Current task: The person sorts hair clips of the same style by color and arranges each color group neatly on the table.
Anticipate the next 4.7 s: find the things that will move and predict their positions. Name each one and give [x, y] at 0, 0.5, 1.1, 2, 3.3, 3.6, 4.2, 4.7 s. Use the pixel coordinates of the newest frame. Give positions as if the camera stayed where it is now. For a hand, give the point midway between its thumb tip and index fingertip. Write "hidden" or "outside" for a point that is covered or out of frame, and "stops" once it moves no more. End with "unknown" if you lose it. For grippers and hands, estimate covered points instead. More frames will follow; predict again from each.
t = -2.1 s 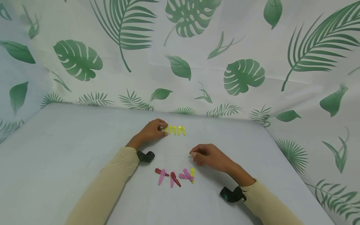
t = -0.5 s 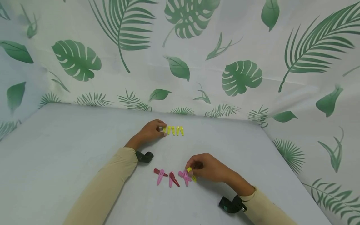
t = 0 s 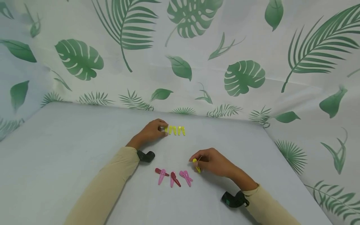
yellow hair clip: [196, 165] [197, 153] [193, 142] [191, 133] [187, 130] stops
right hand: [199, 163] [200, 150] [196, 139] [195, 130] [192, 127] [192, 128] [194, 124] [195, 127]

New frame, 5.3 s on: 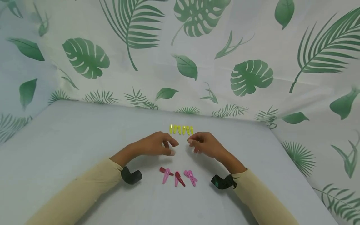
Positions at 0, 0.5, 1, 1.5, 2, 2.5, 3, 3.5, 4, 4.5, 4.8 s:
pink hair clip: [166, 176] [166, 176] [166, 176] [166, 174] [168, 169] [167, 160] [165, 155] [168, 149] [168, 145] [169, 142] [170, 142]
pink hair clip: [192, 178] [192, 178] [192, 177] [191, 175] [191, 172] [191, 168] [188, 159] [185, 152] [182, 146] [179, 142] [177, 141]
left hand: [182, 149] [177, 166] [175, 172] [176, 173] [178, 166] [178, 156] [175, 151] [178, 146] [177, 141] stops
right hand: [195, 142] [196, 158] [197, 171] [197, 175] [196, 170] [194, 167] [192, 156] [190, 147] [187, 141] [184, 138] [182, 138]

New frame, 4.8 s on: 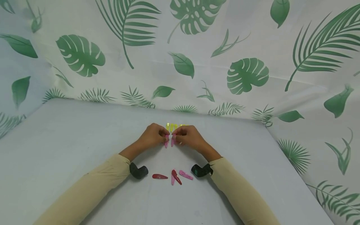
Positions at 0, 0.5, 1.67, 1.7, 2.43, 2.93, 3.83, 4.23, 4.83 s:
pink hair clip: [186, 174] [186, 174] [186, 174] [186, 174] [186, 174] [186, 174] [185, 175] [183, 171] [185, 164]
right hand: [179, 136] [179, 137] [183, 140] [183, 140] [189, 148] [189, 158] [189, 169] [187, 169] [190, 165]

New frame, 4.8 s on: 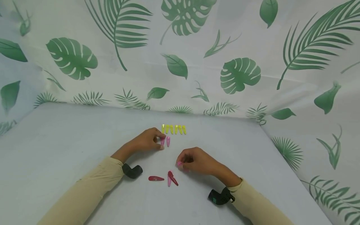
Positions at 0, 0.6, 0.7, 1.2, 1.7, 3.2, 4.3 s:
pink hair clip: [181, 165] [182, 157] [183, 152] [181, 146] [179, 144] [174, 140] [174, 141]
right hand: [185, 166] [185, 156] [186, 152] [185, 145] [184, 142] [179, 138] [179, 138]

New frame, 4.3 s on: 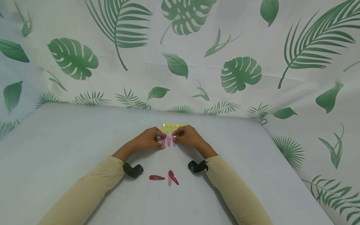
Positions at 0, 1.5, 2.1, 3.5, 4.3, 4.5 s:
pink hair clip: [170, 180] [170, 180] [170, 180] [169, 176] [171, 172] [172, 171]
red hair clip: [173, 178] [173, 178] [173, 178] [172, 177] [181, 185] [181, 185]
right hand: [180, 138] [181, 147] [181, 159] [175, 178] [176, 172] [176, 170]

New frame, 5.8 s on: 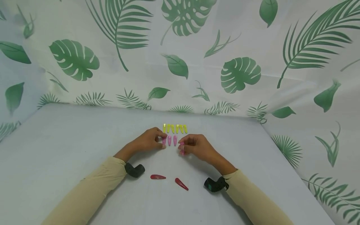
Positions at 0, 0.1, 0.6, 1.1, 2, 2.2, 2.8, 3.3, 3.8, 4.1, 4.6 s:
pink hair clip: [182, 148] [182, 147] [181, 143] stops
left hand: [173, 141] [173, 141] [173, 141] [172, 141] [172, 140] [173, 140] [173, 139] [171, 151] [169, 163] [165, 170] [164, 177]
right hand: [186, 146] [185, 145] [186, 140] [186, 137] [185, 138] [185, 137] [188, 136] [187, 149] [185, 164] [183, 173] [181, 178]

